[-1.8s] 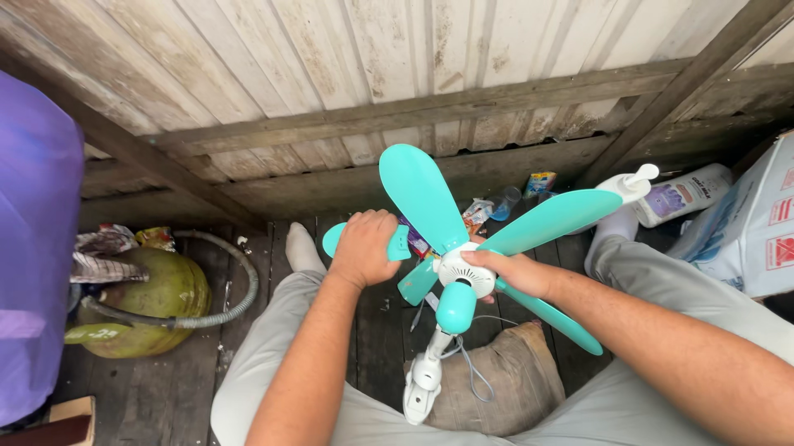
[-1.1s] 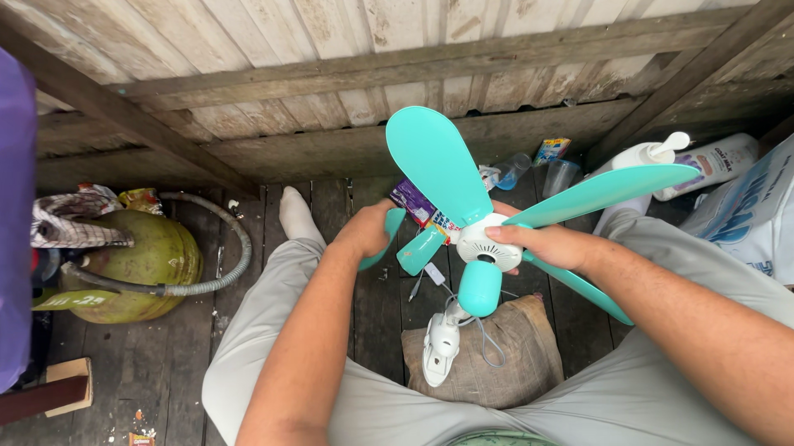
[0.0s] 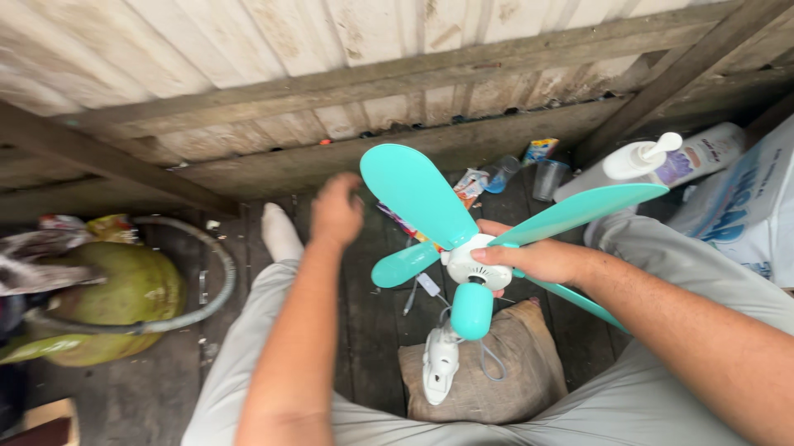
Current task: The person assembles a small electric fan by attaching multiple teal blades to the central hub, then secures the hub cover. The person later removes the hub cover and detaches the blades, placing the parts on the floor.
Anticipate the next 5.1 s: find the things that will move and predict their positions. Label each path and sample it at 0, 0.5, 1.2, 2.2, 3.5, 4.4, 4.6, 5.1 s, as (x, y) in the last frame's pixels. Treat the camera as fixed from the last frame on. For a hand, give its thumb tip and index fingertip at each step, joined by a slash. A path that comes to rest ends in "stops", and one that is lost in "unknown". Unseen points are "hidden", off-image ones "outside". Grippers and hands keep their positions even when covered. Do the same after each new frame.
white and teal clip fan body: (471, 306) (454, 327) (454, 330) (455, 323) (451, 294) (447, 317) (447, 306) (435, 311)
teal fan blade: (416, 195) (378, 221) (394, 243) (391, 218) (417, 155) (399, 189) (412, 180) (393, 177)
teal fan blade: (577, 211) (535, 233) (518, 248) (543, 225) (580, 188) (552, 200) (556, 194) (543, 191)
teal fan blade: (576, 300) (556, 313) (557, 307) (563, 311) (557, 307) (556, 323) stops
left hand: (356, 200)/(354, 179) (410, 258)/(444, 230) (397, 258)/(387, 232) (371, 196)/(366, 196) (419, 216)/(395, 186) (394, 183)/(418, 142) (402, 175)/(342, 115) (431, 228)/(448, 208)
right hand: (476, 254)/(456, 247) (452, 278)/(431, 269) (444, 291)/(430, 282) (454, 274)/(436, 274) (465, 234)/(440, 254) (453, 250)/(428, 283) (460, 240)/(429, 263) (446, 247)/(439, 284)

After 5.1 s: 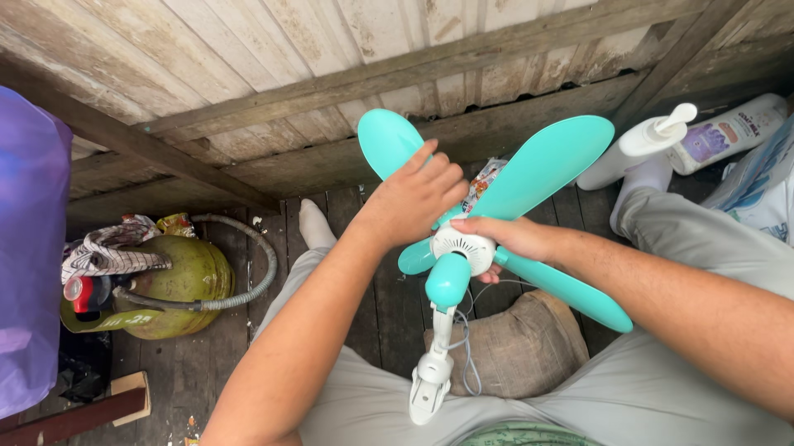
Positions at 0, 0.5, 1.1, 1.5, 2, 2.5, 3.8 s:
white and teal clip fan body: (447, 282) (446, 283) (449, 296) (473, 293) (481, 295) (477, 293) (475, 264)
teal fan blade: (404, 161) (404, 178) (357, 178) (400, 196) (397, 230) (406, 247) (444, 254)
teal fan blade: (546, 166) (514, 159) (523, 170) (548, 167) (557, 172) (550, 171) (451, 209)
teal fan blade: (564, 290) (583, 287) (585, 298) (617, 298) (622, 297) (612, 293) (562, 320)
left hand: (442, 208)/(457, 188) (437, 229)/(451, 203) (404, 200)/(396, 178) (393, 187)/(390, 169) (385, 242)/(377, 239) (417, 262)/(413, 262) (506, 259)/(453, 212)
right hand: (455, 222)/(450, 259) (451, 228)/(456, 261) (454, 238)/(459, 271) (476, 238)/(478, 270) (481, 239)/(486, 272) (477, 239)/(482, 272) (453, 246)/(446, 225)

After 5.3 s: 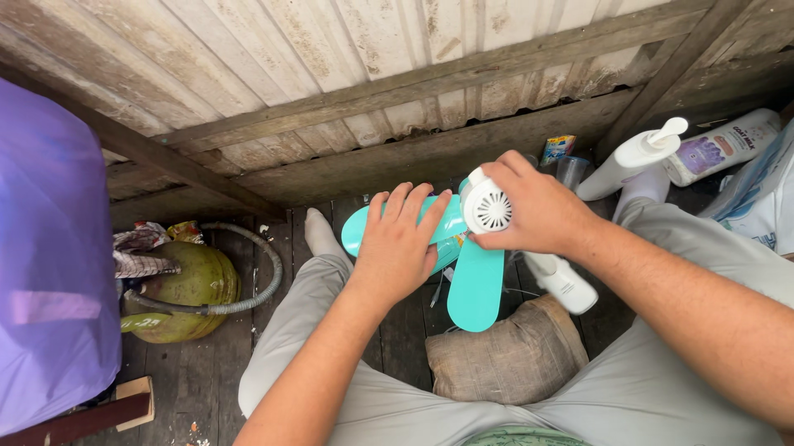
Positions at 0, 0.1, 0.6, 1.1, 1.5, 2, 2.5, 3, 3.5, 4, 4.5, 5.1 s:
white and teal clip fan body: (509, 229) (504, 233) (491, 253) (491, 255) (491, 255) (512, 241) (528, 227) (527, 211) (526, 187) (535, 190) (511, 208) (483, 228)
teal fan blade: (399, 228) (405, 215) (374, 226) (374, 230) (382, 226) (368, 221) (396, 233) (425, 231) stops
teal fan blade: (476, 282) (477, 285) (470, 288) (469, 294) (471, 295) (502, 285) (516, 272) (509, 252) (499, 233) (487, 221) (450, 231) (410, 233)
left hand: (431, 245)/(446, 191) (439, 247)/(448, 191) (455, 256)/(446, 223) (452, 259)/(447, 223) (447, 254)/(441, 223) (417, 235)/(407, 194) (416, 256)/(415, 216) (438, 268)/(429, 232) (472, 193)/(482, 195) (496, 213)/(499, 201) (464, 221)/(466, 215) (447, 247)/(442, 180)
right hand: (478, 240)/(481, 173) (478, 244)/(478, 180) (474, 262)/(461, 200) (475, 262)/(466, 201) (477, 261)/(467, 201) (505, 251)/(495, 193) (519, 245)/(509, 184) (511, 228)/(509, 168) (515, 200)/(519, 141) (520, 182)/(528, 127) (502, 194)/(494, 164) (470, 204)/(476, 178)

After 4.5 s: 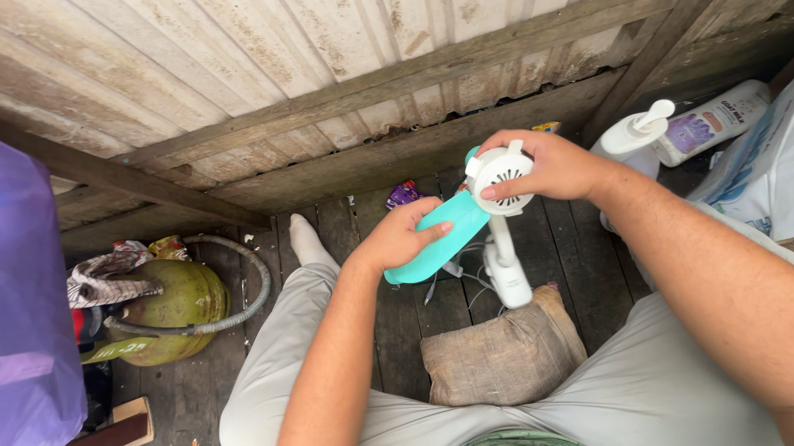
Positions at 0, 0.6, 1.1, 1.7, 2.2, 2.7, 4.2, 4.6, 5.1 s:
white and teal clip fan body: (499, 211) (470, 233) (481, 231) (484, 233) (498, 213) (506, 211) (504, 227) (508, 224) (508, 213)
teal fan blade: (437, 238) (393, 244) (401, 245) (403, 247) (380, 248) (382, 243) (411, 257) (417, 252) (448, 204)
left hand: (451, 227)/(452, 219) (435, 255)/(424, 186) (436, 250)/(429, 192) (436, 250)/(430, 195) (419, 255)/(411, 198) (410, 247)/(391, 188) (424, 274)/(422, 236) (425, 267)/(424, 229) (459, 224)/(437, 198)
right hand: (488, 197)/(478, 164) (455, 209)/(460, 180) (462, 204)/(462, 179) (465, 203)/(463, 178) (492, 178)/(491, 151) (495, 179)/(495, 155) (496, 226)/(489, 187) (501, 222)/(496, 184) (503, 218)/(499, 181)

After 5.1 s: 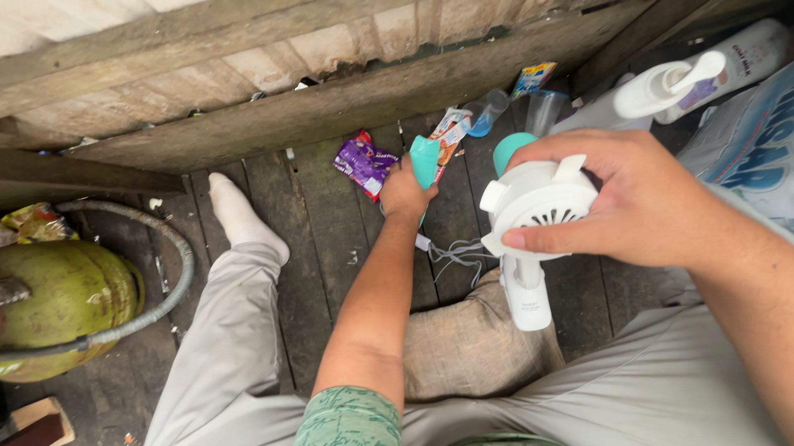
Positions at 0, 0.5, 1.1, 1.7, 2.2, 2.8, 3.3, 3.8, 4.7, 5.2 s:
white and teal clip fan body: (528, 233) (523, 218) (506, 249) (428, 288) (363, 330) (366, 310) (382, 296) (382, 318) (274, 411) (309, 307)
teal fan blade: (422, 167) (425, 155) (424, 193) stops
left hand: (434, 192)/(408, 158) (441, 175)/(409, 150) (437, 141)/(427, 110) (462, 284)/(453, 186) (360, 331)/(260, 220) (264, 311)/(242, 193) (242, 269)/(259, 189) (327, 308)/(236, 210) (309, 320)/(316, 275) (306, 266)/(300, 217)
right hand: (522, 241)/(516, 180) (519, 245)/(510, 184) (496, 227)/(489, 174) (431, 197)/(426, 169) (444, 175)/(399, 160) (396, 264)/(366, 211) (405, 222)/(374, 199) (390, 215)/(361, 225) (394, 244)/(393, 234) (325, 321)/(318, 293)

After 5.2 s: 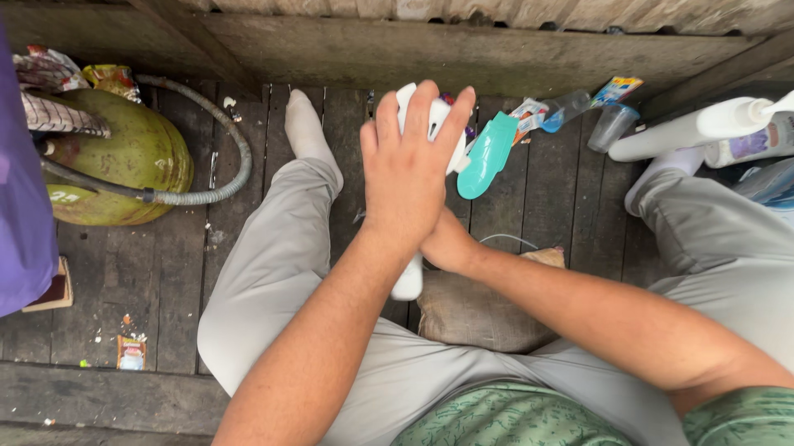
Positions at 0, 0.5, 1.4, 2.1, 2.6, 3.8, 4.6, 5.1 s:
white and teal clip fan body: (419, 186) (439, 154) stops
teal fan blade: (488, 155) (488, 155) (488, 155) (488, 155) (488, 155) (495, 152) (520, 170) (518, 172)
left hand: (433, 147)/(466, 90) (427, 202)/(445, 159) (432, 220)/(441, 177) (431, 169)/(433, 151) (418, 190)/(419, 183) (431, 192)/(431, 186) (423, 168)/(416, 167) (424, 159)/(415, 164)
right hand: (395, 226)/(391, 202) (436, 184)/(427, 183) (438, 168)/(435, 166) (459, 181)/(461, 172) (501, 196)/(506, 197) (494, 176)/(506, 173) (531, 176)/(552, 171) (504, 164)/(513, 159)

